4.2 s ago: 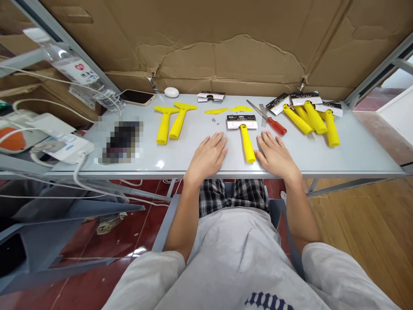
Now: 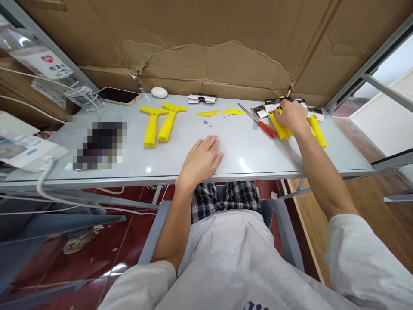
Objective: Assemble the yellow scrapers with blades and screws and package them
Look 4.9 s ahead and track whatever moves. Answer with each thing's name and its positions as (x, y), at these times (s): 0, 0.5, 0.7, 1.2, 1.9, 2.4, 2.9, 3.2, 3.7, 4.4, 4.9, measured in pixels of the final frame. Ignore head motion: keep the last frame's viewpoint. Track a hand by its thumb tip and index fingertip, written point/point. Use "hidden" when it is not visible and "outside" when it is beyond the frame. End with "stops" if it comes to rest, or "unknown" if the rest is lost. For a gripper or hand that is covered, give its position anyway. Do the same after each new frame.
yellow T-shaped scraper handle: (168, 121) (168, 121) (168, 121) (168, 121) (168, 121) (168, 121) (180, 128) (179, 129) (228, 143) (229, 143) (227, 146)
left hand: (220, 152)/(219, 142) (220, 153)/(218, 141) (221, 153)/(219, 142) (220, 153)/(219, 142) (220, 153)/(220, 143) (190, 134)/(191, 125) (181, 137)/(185, 130) (174, 138)/(183, 131) (223, 152)/(229, 154) (240, 148)/(233, 147) (232, 144)/(228, 142)
right hand: (277, 113)/(283, 107) (279, 110)/(286, 106) (265, 113)/(272, 107) (234, 152)/(237, 137) stops

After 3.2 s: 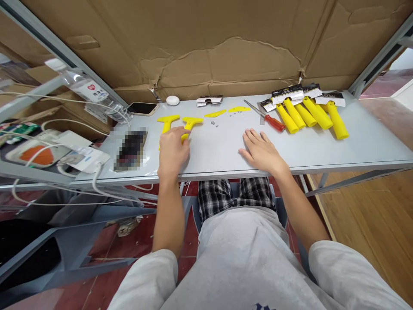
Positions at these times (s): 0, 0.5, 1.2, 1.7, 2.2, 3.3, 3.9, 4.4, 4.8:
yellow T-shaped scraper handle: (187, 131) (230, 140) (233, 140) (232, 144) (231, 145) (234, 144) stops
thin metal scraper blade: (261, 115) (261, 115) (261, 115) (261, 112) (254, 115) (253, 120) (254, 120) (250, 121) (250, 122)
left hand: (185, 140)/(193, 133) (229, 149)/(237, 151) (246, 144)/(240, 144) (238, 142)/(234, 139) (236, 141)/(235, 138) (236, 148)/(238, 140) (240, 151)/(241, 145) stops
right hand: (240, 150)/(244, 135) (240, 150)/(244, 135) (248, 142)/(249, 139) (255, 129)/(261, 125) (253, 131)/(253, 126) (257, 129)/(257, 128) (256, 129)/(262, 128) (258, 126)/(261, 123) (260, 128)/(260, 127)

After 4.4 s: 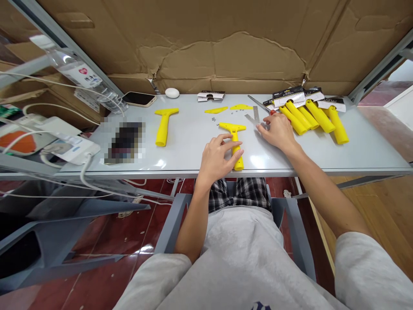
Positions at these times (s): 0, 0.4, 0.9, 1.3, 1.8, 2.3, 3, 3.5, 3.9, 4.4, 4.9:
thin metal scraper blade: (252, 120) (251, 121) (251, 121) (233, 104) (236, 112) (236, 113) (237, 113) (237, 118) stops
left hand: (241, 149)/(242, 144) (244, 150)/(243, 143) (234, 139)/(236, 138) (229, 110)/(229, 99) (234, 129)/(232, 110) (237, 132)/(235, 109) (227, 117)/(229, 110) (227, 122)/(229, 118) (226, 122)/(228, 115) (226, 119)/(228, 115) (226, 122)/(229, 119)
right hand: (259, 126)/(263, 123) (261, 128)/(261, 127) (262, 127)/(260, 126) (245, 110)/(247, 108) (242, 116)/(249, 114) (241, 116)/(248, 115) (240, 114)/(248, 114) (244, 121)/(249, 116) (245, 124)/(247, 118) (245, 124)/(247, 118) (242, 126)/(246, 123)

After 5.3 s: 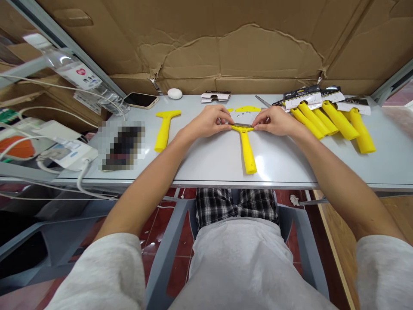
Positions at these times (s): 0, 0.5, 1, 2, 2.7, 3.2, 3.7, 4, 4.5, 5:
flat yellow blade clamp plate: (223, 113) (223, 113) (223, 113) (223, 113) (223, 113) (223, 113) (223, 113) (222, 113) (217, 110) (232, 105)
left hand: (232, 129)/(234, 125) (231, 128)/(235, 125) (232, 127)/(234, 125) (231, 127)/(234, 125) (230, 126)/(233, 121) (216, 107)/(219, 103) (210, 117)/(212, 116) (210, 116)/(212, 115) (207, 112)/(208, 116) (222, 105)/(218, 113)
right hand: (251, 128)/(251, 127) (254, 126)/(250, 125) (254, 127)/(251, 125) (251, 127)/(251, 125) (253, 128)/(249, 120) (256, 118)/(254, 109) (266, 141)/(267, 128) (269, 144)/(266, 138) (269, 145)/(266, 137) (267, 131)/(262, 124)

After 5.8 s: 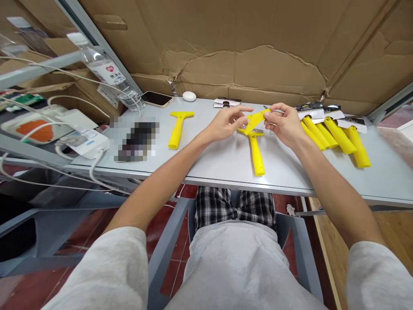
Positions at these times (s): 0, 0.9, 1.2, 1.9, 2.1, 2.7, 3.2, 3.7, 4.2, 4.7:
left hand: (251, 120)/(252, 116) (245, 118)/(243, 113) (243, 119)/(242, 114) (247, 125)/(244, 112) (240, 122)/(241, 113) (236, 121)/(237, 117) (238, 122)/(237, 117) (249, 123)/(245, 115) (247, 120)/(243, 117) (247, 119)/(241, 116)
right hand: (260, 116)/(269, 111) (257, 125)/(263, 120) (262, 119)/(269, 117) (264, 117)/(273, 114) (265, 117)/(273, 114) (265, 117)/(274, 114) (264, 116)/(273, 113) (262, 118)/(271, 115) stops

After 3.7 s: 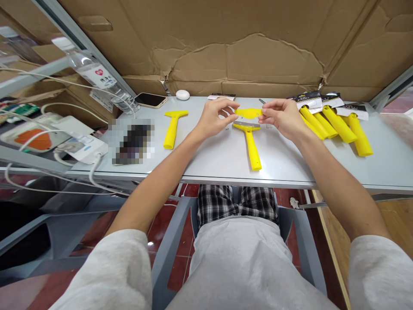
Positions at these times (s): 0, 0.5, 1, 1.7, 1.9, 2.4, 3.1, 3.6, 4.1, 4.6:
flat yellow blade clamp plate: (248, 113) (247, 113) (247, 113) (246, 115) (246, 119) (247, 123) stops
left hand: (243, 117)/(238, 109) (240, 115)/(237, 112) (240, 113)/(235, 111) (233, 116)/(233, 113) (231, 119)/(234, 115) (231, 122)/(235, 120) (232, 123)/(235, 122) (231, 123)/(236, 122) (232, 124)/(236, 123) (235, 129)/(238, 122)
right hand: (255, 111)/(265, 107) (255, 112)/(265, 108) (254, 113)/(264, 108) (254, 123)/(258, 116) (255, 124)/(256, 119) (260, 125)/(256, 121) (258, 126)/(256, 123) (262, 126)/(255, 122) (264, 126)/(254, 122) (261, 129)/(253, 125)

